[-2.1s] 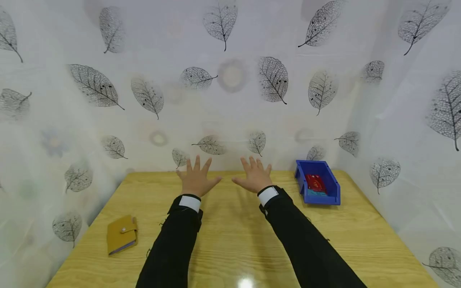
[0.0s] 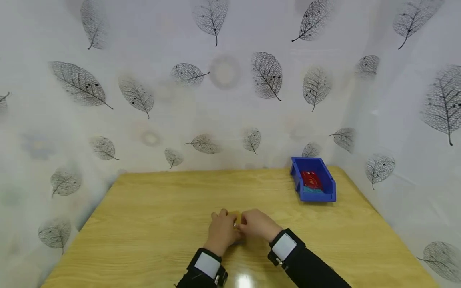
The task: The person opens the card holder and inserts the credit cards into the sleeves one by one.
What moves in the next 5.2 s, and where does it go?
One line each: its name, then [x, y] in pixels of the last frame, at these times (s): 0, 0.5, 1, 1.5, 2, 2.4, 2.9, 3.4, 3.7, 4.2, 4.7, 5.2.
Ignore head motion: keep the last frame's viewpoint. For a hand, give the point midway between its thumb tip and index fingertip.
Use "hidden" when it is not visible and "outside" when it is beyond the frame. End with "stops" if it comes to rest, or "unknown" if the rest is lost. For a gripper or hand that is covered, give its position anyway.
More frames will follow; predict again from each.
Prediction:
yellow card holder: [238, 220] [239, 222] [241, 223] [241, 223] [241, 220] [242, 223] [236, 226] [226, 225] stops
left hand: [239, 230] [243, 233] [244, 233] [243, 229] [243, 227] [242, 228] [228, 219] [200, 235] [199, 237] [214, 227] [236, 227] [207, 229]
right hand: [241, 229] [238, 229] [242, 221] [266, 227] stops

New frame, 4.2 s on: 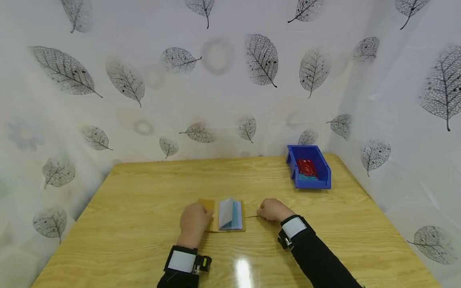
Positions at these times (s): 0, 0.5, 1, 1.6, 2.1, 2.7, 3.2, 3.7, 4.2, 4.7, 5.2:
left hand: [209, 217] [231, 216] [202, 219] [201, 225] [231, 213] [231, 210] [228, 205] [205, 213] [226, 208] [220, 205] [198, 215]
right hand: [261, 216] [262, 216] [261, 215] [261, 215] [244, 216] [237, 213] [240, 211] stops

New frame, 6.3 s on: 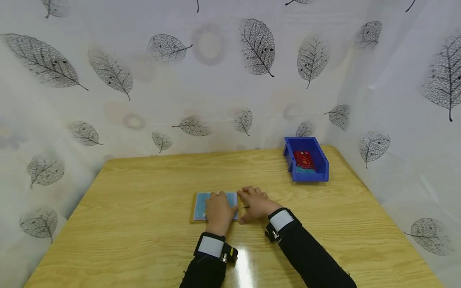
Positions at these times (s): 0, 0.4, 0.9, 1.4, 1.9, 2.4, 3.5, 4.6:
left hand: [230, 202] [222, 201] [196, 209] [203, 208] [230, 205] [230, 205] [221, 210] [208, 216]

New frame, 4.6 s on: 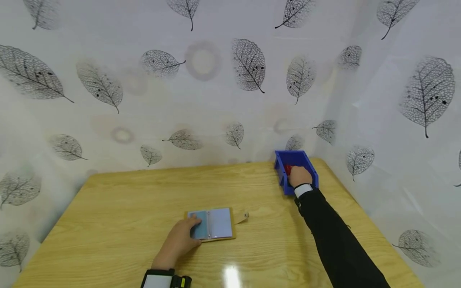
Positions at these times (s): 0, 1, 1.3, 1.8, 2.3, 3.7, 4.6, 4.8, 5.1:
yellow card holder: [210, 224] [208, 227] [208, 227] [208, 227] [210, 224] [211, 225] [222, 221] stops
red credit card: [290, 169] [236, 170] [213, 191] [209, 194] [200, 222] [215, 222] [233, 217] [238, 217] [239, 217]
left hand: [199, 232] [210, 196] [206, 194] [203, 198] [194, 222] [209, 223] [210, 227] [214, 230] [214, 229]
right hand: [291, 178] [244, 176] [221, 197] [222, 195] [223, 223] [224, 225] [233, 219] [237, 218] [237, 217]

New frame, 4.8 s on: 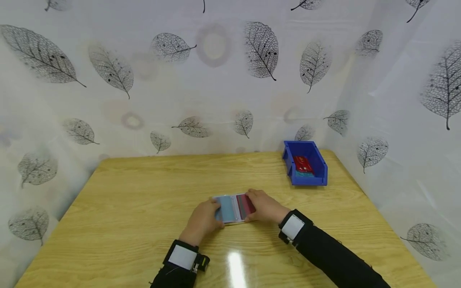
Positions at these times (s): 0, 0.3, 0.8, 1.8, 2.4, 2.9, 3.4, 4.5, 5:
red credit card: [246, 206] [247, 205] [242, 203] [220, 211] [219, 209] [224, 212] stops
left hand: [222, 218] [222, 216] [221, 212] [215, 207] [220, 215] stops
right hand: [245, 207] [245, 206] [239, 196] [222, 204] [219, 209] [226, 197] [281, 157] [301, 168] [302, 167]

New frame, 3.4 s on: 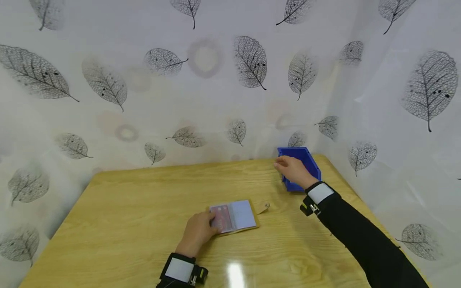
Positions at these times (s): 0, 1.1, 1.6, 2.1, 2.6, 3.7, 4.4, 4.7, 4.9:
red credit card: hidden [292, 167] [291, 166] [296, 152] [257, 171] [237, 214] stops
right hand: [274, 163] [295, 174] [295, 172] [299, 158] [262, 171] [242, 214] stops

